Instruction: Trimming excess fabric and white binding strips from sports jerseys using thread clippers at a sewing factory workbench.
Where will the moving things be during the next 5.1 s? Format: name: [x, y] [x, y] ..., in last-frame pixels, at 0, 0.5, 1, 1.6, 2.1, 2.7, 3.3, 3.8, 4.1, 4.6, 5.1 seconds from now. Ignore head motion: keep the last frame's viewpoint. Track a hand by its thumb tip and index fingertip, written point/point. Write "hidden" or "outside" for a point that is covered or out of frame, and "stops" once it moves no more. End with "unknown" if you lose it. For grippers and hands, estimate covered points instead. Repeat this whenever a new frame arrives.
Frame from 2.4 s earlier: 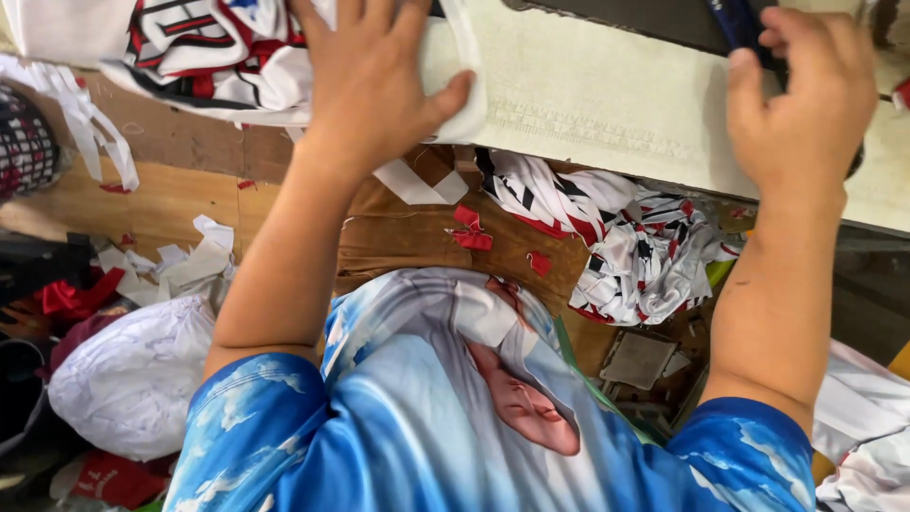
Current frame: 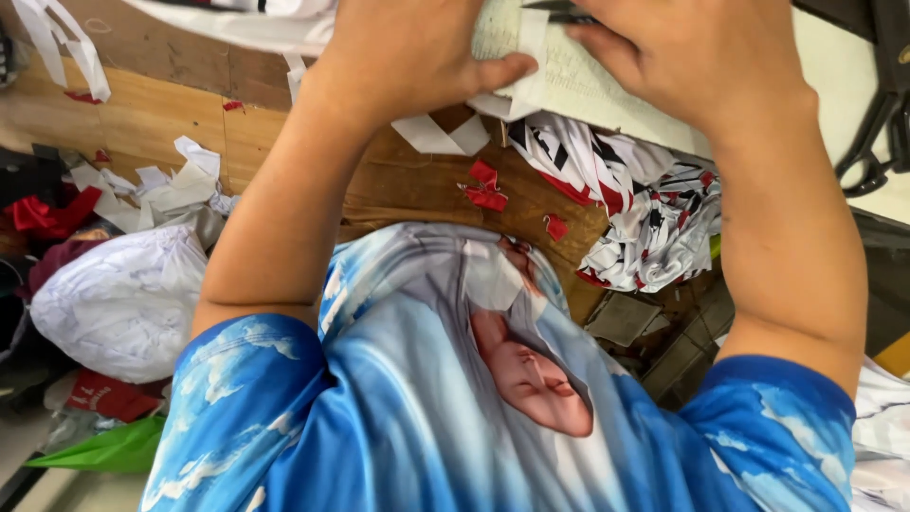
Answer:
white, red and black sports jersey: hidden hidden [266, 28] [348, 62] [348, 62] [348, 62] [348, 62] outside outside outside outside
blue thread clippers: hidden hidden [739, 15] [761, 28] stops
large black tailor scissors: [884, 100] [884, 100] [884, 100] [884, 100] [884, 100] [884, 100] [884, 100] [884, 100] [857, 104] [597, 144] [589, 94]
long white binding strip: hidden hidden [480, 163] [498, 211] [343, 317] [404, 209] [458, 203] stops

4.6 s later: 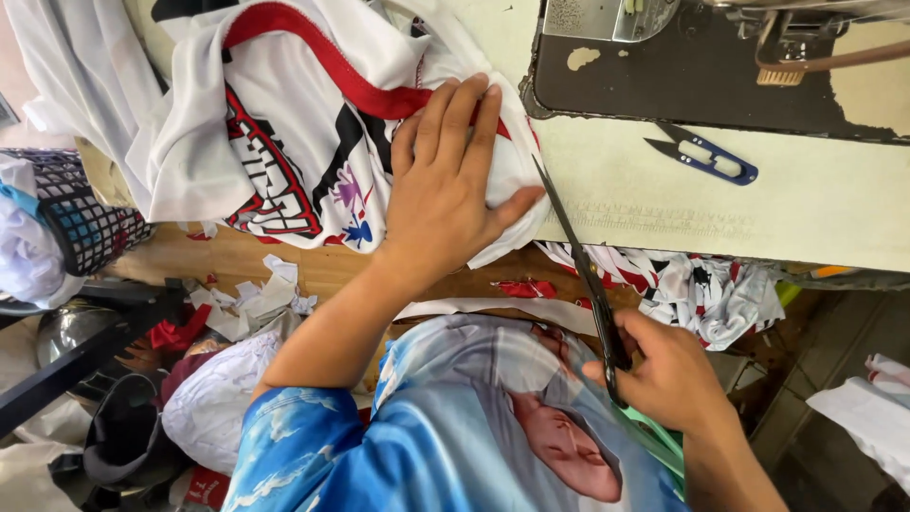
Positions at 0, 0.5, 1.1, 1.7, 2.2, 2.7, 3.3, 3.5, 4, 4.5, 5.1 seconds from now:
white, red and black sports jersey: [320, 135] [315, 123] [298, 144] [309, 161] [378, 184] [391, 173] [350, 209] [348, 211] [335, 229] [324, 212] [363, 216]
large black tailor scissors: [587, 273] [570, 239] [566, 232] [568, 245] [647, 235] [658, 264] [567, 334] [546, 326] [514, 326] [524, 337] [633, 297]
left hand: [546, 185]/[494, 91] [543, 180]/[487, 93] [543, 189]/[487, 95] [546, 196]/[493, 102] [365, 216]/[392, 193] [444, 32]/[414, 83] [401, 207]/[417, 202] [405, 236]/[422, 205] [416, 246]/[397, 229] [386, 250]/[397, 237] [515, 314]/[529, 299]
right hand: [585, 368]/[610, 338] [560, 335]/[602, 327] [552, 323]/[607, 318] [559, 332]/[600, 327] [631, 309]/[621, 295] [640, 314]/[640, 325] [629, 391]/[588, 365] [609, 380]/[581, 353] [585, 378]/[561, 350] [557, 408]/[554, 372] [612, 373]/[595, 342]

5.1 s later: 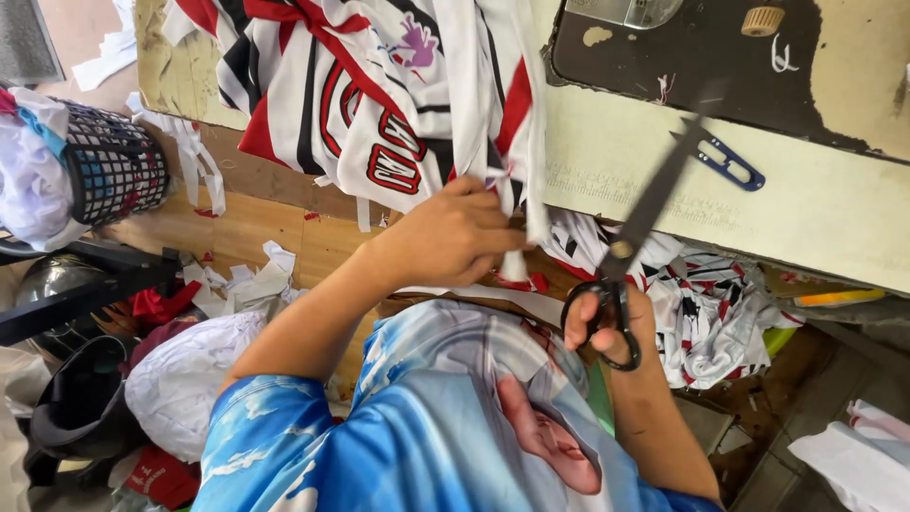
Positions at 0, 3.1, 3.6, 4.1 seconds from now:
white, red and black sports jersey: [391, 100] [487, 120] [496, 165] [491, 161]
large black tailor scissors: [623, 249] [886, 114] stops
right hand: [596, 341]/[582, 317] [718, 169]/[702, 150] [777, 228]/[761, 198] [672, 208]/[670, 194]

